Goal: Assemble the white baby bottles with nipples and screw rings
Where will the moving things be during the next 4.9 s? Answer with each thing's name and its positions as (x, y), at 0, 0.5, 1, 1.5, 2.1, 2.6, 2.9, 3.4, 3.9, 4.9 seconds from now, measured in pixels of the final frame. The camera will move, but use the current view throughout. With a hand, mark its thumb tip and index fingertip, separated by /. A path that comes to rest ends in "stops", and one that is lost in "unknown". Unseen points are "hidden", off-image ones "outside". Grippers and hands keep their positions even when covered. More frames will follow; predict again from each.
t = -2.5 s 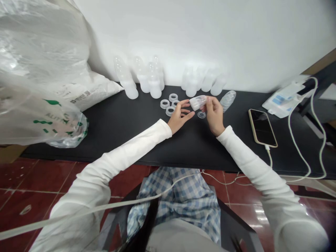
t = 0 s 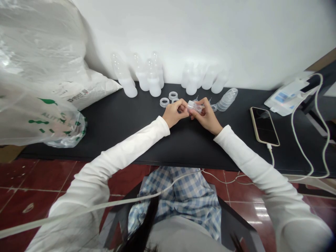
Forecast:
clear bottle cap: (198, 108) (198, 107) (199, 110) (196, 108) (198, 106) (198, 106) (196, 111) (225, 98) (234, 92) (248, 93)
white screw ring: (191, 106) (190, 106) (190, 107) (188, 107) (189, 105) (190, 104) (187, 109) (181, 102) (181, 102) (192, 107)
clear silicone nipple: (196, 107) (196, 108) (196, 109) hidden hidden hidden hidden (186, 103) (187, 105) (196, 109)
left hand: (186, 112)/(186, 110) (186, 111)/(185, 109) (186, 111)/(186, 110) (189, 103)/(184, 108) (189, 103)/(186, 108) (188, 103)/(185, 107) (188, 100)/(181, 108) (178, 94)/(175, 103) (180, 97)/(177, 101) (191, 110)/(186, 110)
right hand: (189, 112)/(195, 106) (194, 112)/(188, 106) (190, 116)/(193, 104) (192, 113)/(186, 107) (190, 117)/(190, 105) (191, 112)/(191, 103) (190, 116)/(189, 119) (216, 95)/(219, 85) (227, 89)/(232, 84) (192, 113)/(193, 110)

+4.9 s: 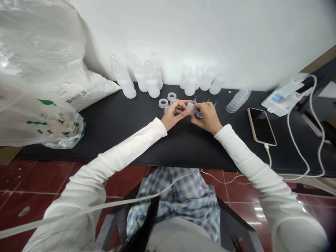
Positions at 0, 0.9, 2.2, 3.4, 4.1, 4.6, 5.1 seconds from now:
white screw ring: (190, 108) (175, 104) (177, 109) stops
clear silicone nipple: (195, 110) (208, 101) (206, 111) hidden hidden hidden hidden
white baby bottle body: (153, 86) (153, 86) (152, 81) (181, 106) (176, 104) stops
clear bottle cap: (150, 67) (150, 67) (150, 66) (200, 100) (200, 107) (195, 110) (204, 103)
white screw ring: (151, 75) (151, 75) (151, 75) (194, 101) (194, 106) (189, 109) (196, 102)
left hand: (190, 111)/(184, 111) (177, 103)/(175, 98) (168, 100)/(160, 89) (178, 116)/(180, 103) (174, 107)/(173, 95) (167, 87)/(169, 100) unknown
right hand: (191, 114)/(191, 110) (207, 104)/(205, 100) (212, 114)/(206, 108) (201, 106)/(204, 91) (201, 105)/(199, 107) (196, 114)/(195, 114) (203, 105)/(202, 96)

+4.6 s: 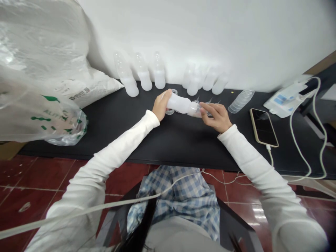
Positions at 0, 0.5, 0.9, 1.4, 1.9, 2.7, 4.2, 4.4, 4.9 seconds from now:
white baby bottle body: (177, 103) (180, 102) (181, 101) (168, 84) (182, 81) (188, 83) stops
clear bottle cap: (198, 110) (207, 103) (207, 106) (225, 92) (224, 96) (211, 102) (202, 106) (197, 108) (240, 91)
white screw ring: (192, 109) (200, 102) (198, 104) (218, 94) (218, 93) (203, 100) (193, 104) (188, 106) (182, 101)
clear silicone nipple: hidden hidden hidden hidden hidden hidden (199, 105) (196, 105) (188, 103)
right hand: (198, 113)/(197, 113) (206, 105)/(205, 96) (202, 108)/(198, 107) (215, 102)/(218, 104) (212, 101)/(222, 91) (203, 105)/(209, 95) (193, 108)/(195, 101) (194, 111)/(188, 112) (226, 92)/(231, 82)

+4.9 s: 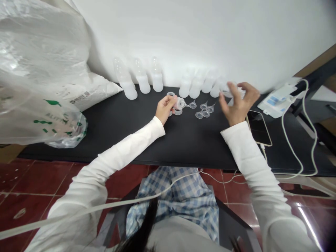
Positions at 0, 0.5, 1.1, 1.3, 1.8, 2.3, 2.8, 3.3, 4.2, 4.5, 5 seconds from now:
clear bottle cap: (233, 93) (243, 92) (244, 93) (244, 93) (244, 93) (244, 93) (244, 93) (244, 93) (244, 93) (244, 93) hidden
white screw ring: (179, 104) (178, 100) (188, 108) (185, 111) (164, 95) (156, 111) stops
clear silicone nipple: (185, 105) (184, 99) (192, 109) (191, 112) (220, 100) (218, 112) stops
white baby bottle body: (129, 89) (129, 89) (129, 89) (129, 89) (129, 89) (129, 89) (128, 86) (157, 92) (179, 113) (173, 109) (162, 101)
clear bottle cap: (122, 71) (122, 71) (122, 71) (122, 71) (122, 71) (122, 71) (121, 71) (170, 81) (203, 112) (198, 109) (216, 96)
white screw ring: (125, 79) (125, 79) (125, 79) (125, 79) (125, 79) (125, 79) (124, 78) (166, 85) (196, 112) (190, 108) (176, 97)
clear silicone nipple: hidden hidden hidden hidden hidden hidden hidden hidden hidden (196, 109) (182, 96)
left hand: (178, 94)/(173, 105) (180, 100)/(175, 102) (189, 109)/(181, 107) (188, 106)/(184, 107) (170, 98)/(159, 93) (159, 115)/(155, 109) (139, 92)/(119, 81) (158, 100)/(151, 88) (179, 118)/(179, 105) (168, 104)/(170, 105) (149, 92)/(158, 100)
right hand: (221, 94)/(225, 84) (233, 94)/(246, 84) (188, 113)/(188, 106) (188, 114)/(187, 113) (217, 102)/(218, 95) (218, 109)/(222, 105) (213, 100)/(212, 99) (200, 107)/(200, 96) (204, 107)/(198, 110) (191, 117)/(191, 105) (209, 102)/(215, 92)

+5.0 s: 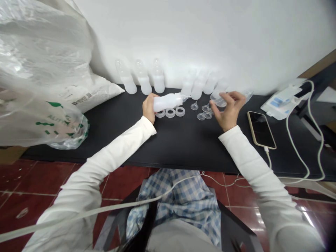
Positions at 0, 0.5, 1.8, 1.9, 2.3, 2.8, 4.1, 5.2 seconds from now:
white baby bottle body: (164, 102) (165, 102) (177, 115) (177, 115) (176, 115) (176, 112) (178, 84) (183, 88)
clear bottle cap: (219, 98) (255, 87) (253, 89) stops
white screw ring: (178, 99) (179, 100) (193, 117) (192, 118) (191, 118) (192, 114) (194, 111) (187, 113)
clear silicone nipple: (184, 97) (186, 98) hidden hidden (197, 119) (198, 115) (200, 114) (192, 114)
left hand: (150, 93)/(159, 101) (150, 92)/(159, 102) (170, 113)/(175, 106) (168, 110)/(174, 107) (165, 106)/(172, 107) (167, 108)/(171, 104) (180, 90)/(175, 81) (187, 106)/(188, 111)
right hand: (211, 103)/(218, 93) (245, 89)/(259, 78) (186, 123)/(185, 112) (185, 123)/(185, 111) (188, 123)/(188, 108) (191, 118)/(192, 109) (193, 116)/(195, 106) (190, 116)/(191, 114)

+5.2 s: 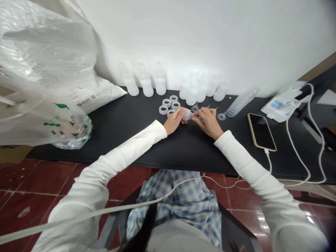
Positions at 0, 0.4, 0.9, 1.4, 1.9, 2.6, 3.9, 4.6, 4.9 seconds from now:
white screw ring: (187, 115) (188, 116) (184, 114) (186, 118) (177, 116) (152, 105) (155, 105) stops
clear silicone nipple: (193, 116) (193, 117) (189, 116) (191, 120) (203, 113) (217, 116) hidden hidden hidden
capped white baby bottle: (129, 80) (129, 80) (129, 80) (129, 80) (129, 80) (129, 80) (133, 79) (183, 112) (185, 114)
left hand: (188, 108)/(189, 113) (188, 109)/(187, 114) (184, 104)/(182, 115) (187, 112)/(186, 116) (180, 105)/(177, 114) (154, 109)/(151, 102) (142, 94)/(131, 88) (173, 116)/(174, 104) (176, 118)/(181, 107)
right hand: (191, 118)/(192, 116) (190, 119)/(191, 116) (193, 118)/(192, 120) (190, 122)/(192, 122) (201, 116)/(201, 118) (217, 119)/(216, 116) (202, 114)/(198, 117) (209, 112)/(199, 107) (203, 110)/(199, 112)

